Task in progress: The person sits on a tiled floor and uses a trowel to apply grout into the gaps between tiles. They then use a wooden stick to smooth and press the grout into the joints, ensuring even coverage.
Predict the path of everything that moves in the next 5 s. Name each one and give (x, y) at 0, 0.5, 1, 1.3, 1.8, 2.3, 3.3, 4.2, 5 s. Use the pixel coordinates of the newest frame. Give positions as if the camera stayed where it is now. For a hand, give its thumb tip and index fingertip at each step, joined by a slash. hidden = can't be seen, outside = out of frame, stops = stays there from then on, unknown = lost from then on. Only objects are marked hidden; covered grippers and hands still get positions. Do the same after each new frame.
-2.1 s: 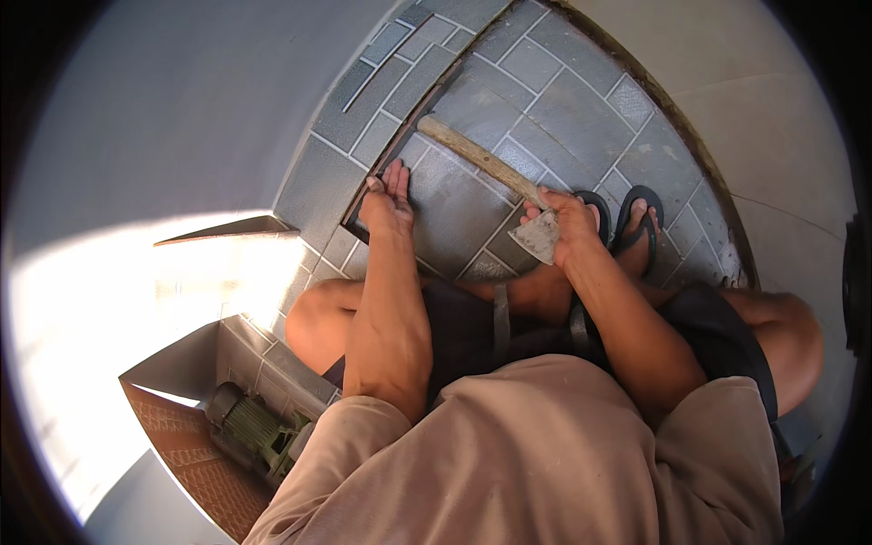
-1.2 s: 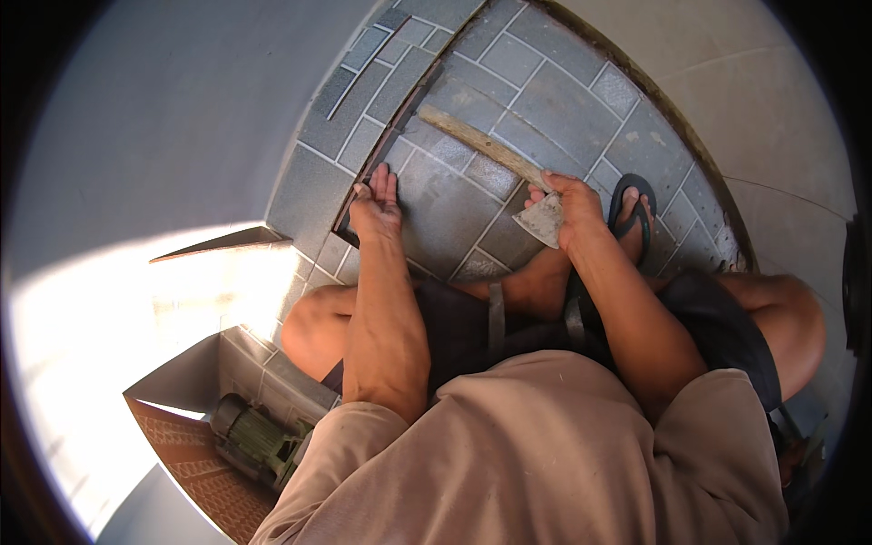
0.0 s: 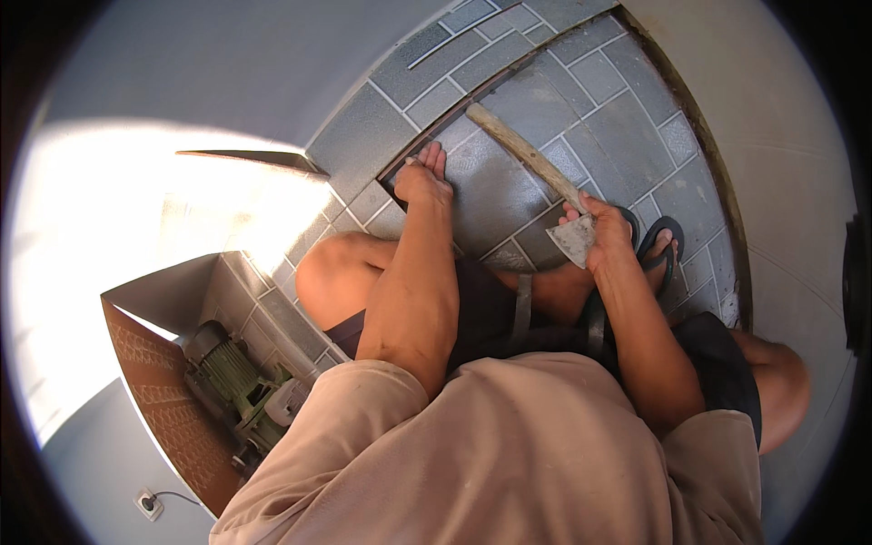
hatchet with wooden handle: (537, 162) (525, 169) (522, 173) (452, 167) (408, 150) (407, 165) (435, 148) (426, 155) (418, 149)
left hand: (405, 160)/(416, 155) (409, 160)/(420, 153) (421, 164)/(406, 166) (389, 173)/(346, 140) (381, 159)/(361, 136) (383, 158)/(364, 130) (418, 151)/(425, 155) (424, 153)/(434, 153) (418, 152)/(421, 154)
right hand: (583, 192)/(578, 195) (576, 201)/(574, 202) (561, 181)/(562, 164) (484, 155)/(470, 138) (440, 132)/(422, 125) (446, 148)/(423, 141) (475, 132)/(450, 124) (458, 133)/(434, 126) (452, 128)/(428, 123)

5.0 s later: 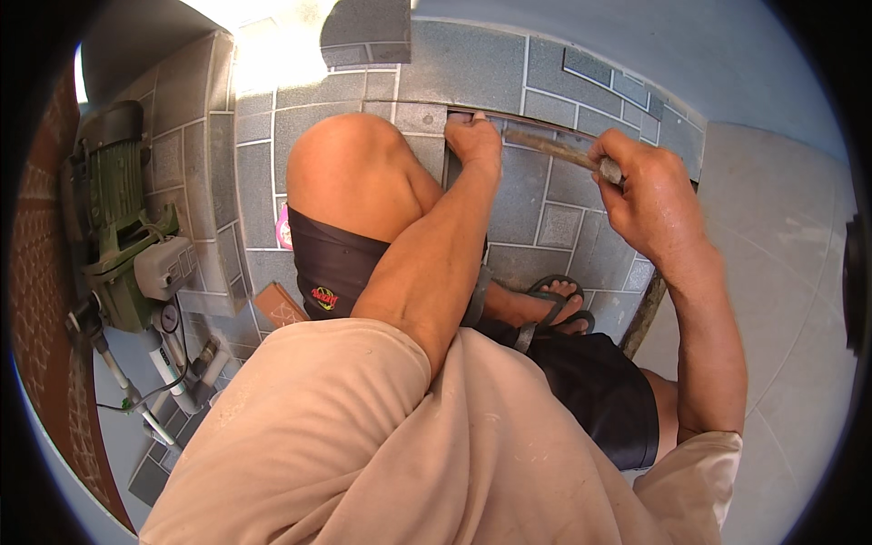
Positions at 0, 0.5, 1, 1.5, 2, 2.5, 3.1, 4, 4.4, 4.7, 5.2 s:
hatchet with wooden handle: (568, 154) (576, 154) (585, 163) (577, 168) (583, 164) (611, 193) (585, 227) (621, 223) (619, 228) (584, 232) (576, 223)
left hand: (478, 114)/(474, 116) (480, 113)/(476, 115) (477, 115)/(475, 114) (474, 119)/(472, 113) (475, 112)/(472, 113) (477, 112)/(472, 115) (474, 103)/(476, 110) (464, 97)/(467, 102) stops
right hand: (607, 175)/(605, 157) (611, 179)/(611, 161) (622, 183)/(624, 165) (618, 181)/(618, 162) (624, 179)/(628, 164) (645, 207)/(654, 197) (594, 269)/(585, 265) (615, 258)/(614, 256) (611, 263)/(608, 260) (587, 272)/(583, 266) (579, 263)/(574, 259)

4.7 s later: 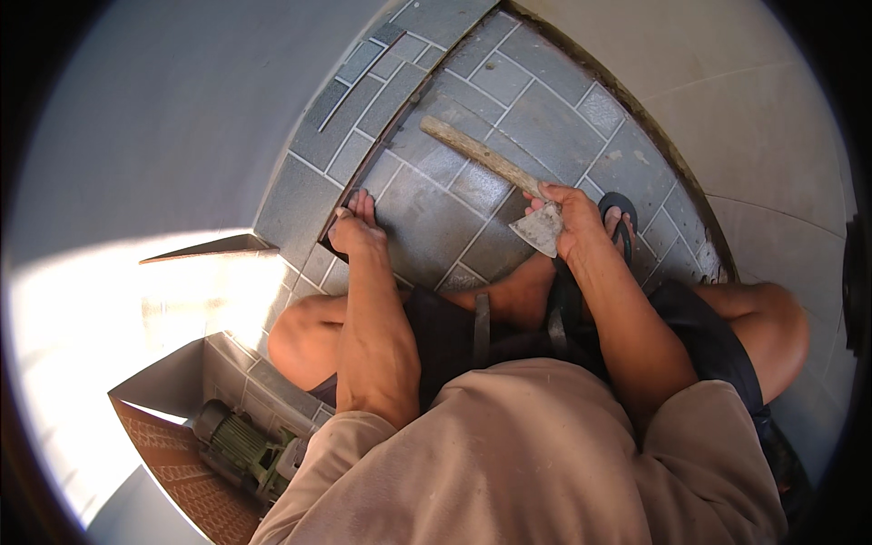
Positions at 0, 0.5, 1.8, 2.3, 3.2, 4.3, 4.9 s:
hatchet with wooden handle: (497, 165) (483, 169) (519, 117) (517, 114) (526, 110) (515, 115) (515, 112)
right hand: (542, 185)/(538, 183) (527, 188)/(524, 188) (543, 140)/(548, 139) (551, 134)/(555, 133) (550, 134)/(552, 134) (551, 129)/(552, 128) (550, 126)/(554, 124)

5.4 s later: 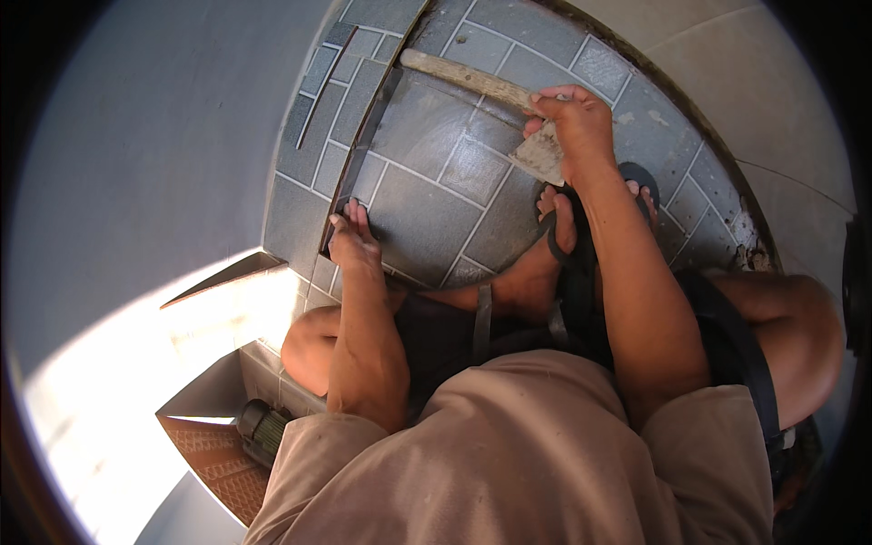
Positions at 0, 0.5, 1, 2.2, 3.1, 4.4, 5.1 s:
hatchet with wooden handle: (493, 87) (490, 91) (493, 87) (490, 92) (487, 90) (445, 195) (442, 211)
left hand: (330, 215)/(344, 209) (330, 216)/(343, 210) (329, 216)/(343, 211) (329, 221)/(341, 211) (331, 226)/(338, 216) (345, 216)/(354, 212) (323, 230)/(298, 225)
right hand: (533, 99)/(538, 97) (534, 101)/(538, 99) (534, 102)/(540, 99) (531, 102)/(537, 98) (533, 103)/(537, 101) (495, 198)/(496, 198) (489, 214)/(493, 217)

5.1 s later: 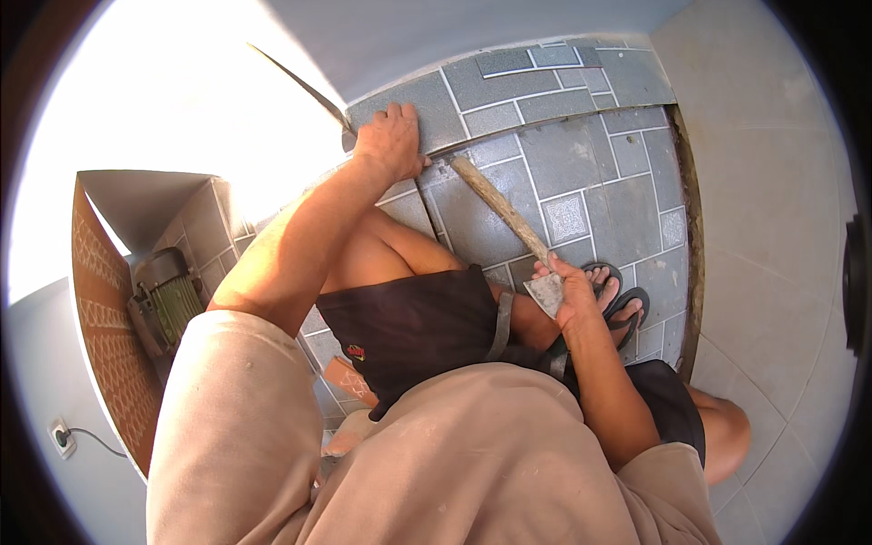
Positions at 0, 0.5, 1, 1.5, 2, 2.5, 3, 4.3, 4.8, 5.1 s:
hatchet with wooden handle: (515, 221) (510, 230) (514, 228) (510, 226) (504, 227) (505, 225) (513, 226) (504, 226) (501, 234) (505, 233)
left hand: (424, 150)/(406, 125) (417, 158)/(416, 140) (419, 155)/(417, 142) (419, 156)/(417, 142) (418, 157)/(417, 140) (418, 157)/(417, 141) (418, 158)/(417, 136) (420, 162)/(413, 137) stops
right hand: (552, 252)/(546, 255) (545, 260)/(539, 263) (547, 262)/(542, 265) (547, 259)/(541, 264) (542, 259)/(537, 264) (543, 261)/(536, 265) (548, 263)/(539, 271) (539, 258)/(533, 262) stops

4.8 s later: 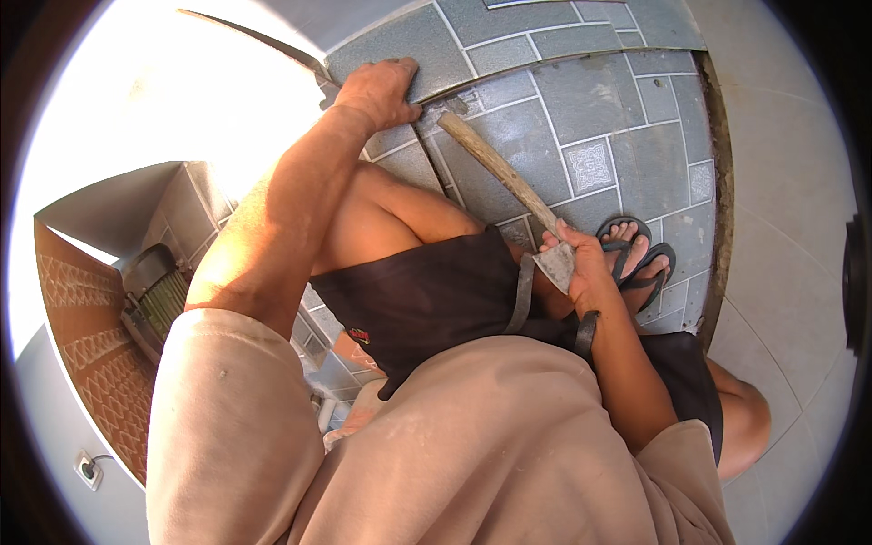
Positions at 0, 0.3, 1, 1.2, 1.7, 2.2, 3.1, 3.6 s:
hatchet with wooden handle: (516, 184) (521, 183) (510, 175) (508, 168) (513, 170) (521, 175) (530, 176) (537, 168)
left hand: (415, 105)/(403, 80) (413, 105)/(401, 82) (414, 105)/(404, 82) (414, 104)/(403, 81) (413, 106)/(402, 78) (410, 110)/(389, 85) stops
right hand: (558, 216)/(550, 220) (562, 216)/(555, 221) (556, 211)/(548, 216) (558, 211)/(548, 214) (555, 209)/(545, 213) (555, 202)/(546, 204) (563, 203)/(550, 204) (575, 206)/(562, 205)

